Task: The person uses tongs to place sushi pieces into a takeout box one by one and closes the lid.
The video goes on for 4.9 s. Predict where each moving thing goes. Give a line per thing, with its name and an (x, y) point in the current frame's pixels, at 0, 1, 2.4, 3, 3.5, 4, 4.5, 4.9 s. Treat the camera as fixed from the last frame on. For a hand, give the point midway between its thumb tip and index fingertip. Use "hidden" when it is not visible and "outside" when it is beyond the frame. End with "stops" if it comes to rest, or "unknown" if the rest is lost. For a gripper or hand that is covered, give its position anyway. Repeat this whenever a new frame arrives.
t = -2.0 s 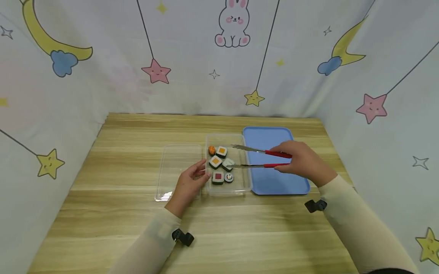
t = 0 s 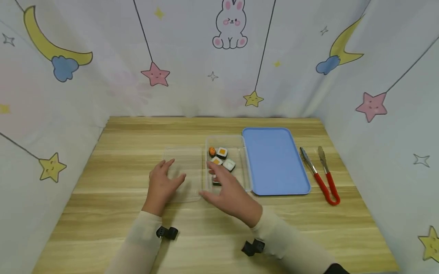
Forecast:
clear plastic takeout box lid: (181, 174) (180, 175) (200, 155) (216, 152) (220, 149) (222, 142) (224, 139) (226, 138)
left hand: (176, 166) (168, 163) (178, 144) (190, 141) (196, 138) (199, 135) (200, 135) (203, 138)
right hand: (200, 174) (182, 171) (217, 147) (230, 146) (234, 145) (237, 142) (239, 141) (241, 142)

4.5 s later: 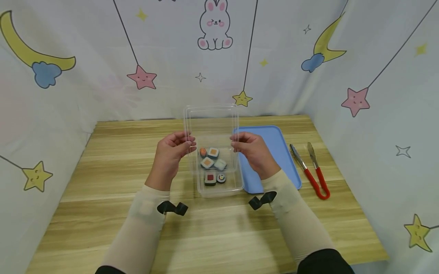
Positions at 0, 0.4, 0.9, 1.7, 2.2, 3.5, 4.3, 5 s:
clear plastic takeout box lid: (213, 139) (214, 138) (217, 138) (220, 146) (221, 150) stops
left hand: (188, 137) (191, 139) (192, 143) (196, 147) (197, 152) (194, 157) (192, 156) (193, 147)
right hand: (227, 141) (230, 141) (232, 143) (232, 144) (233, 145) (234, 147) (235, 142) (235, 144)

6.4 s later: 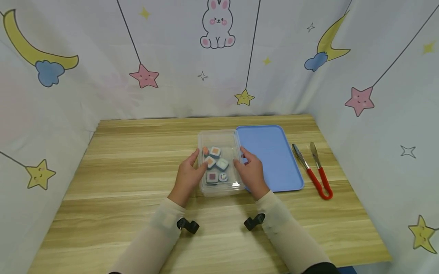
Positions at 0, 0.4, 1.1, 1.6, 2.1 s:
left hand: (199, 154) (200, 155) (199, 157) (199, 157) (216, 164)
right hand: (234, 153) (234, 154) (234, 156) (235, 155) (219, 162)

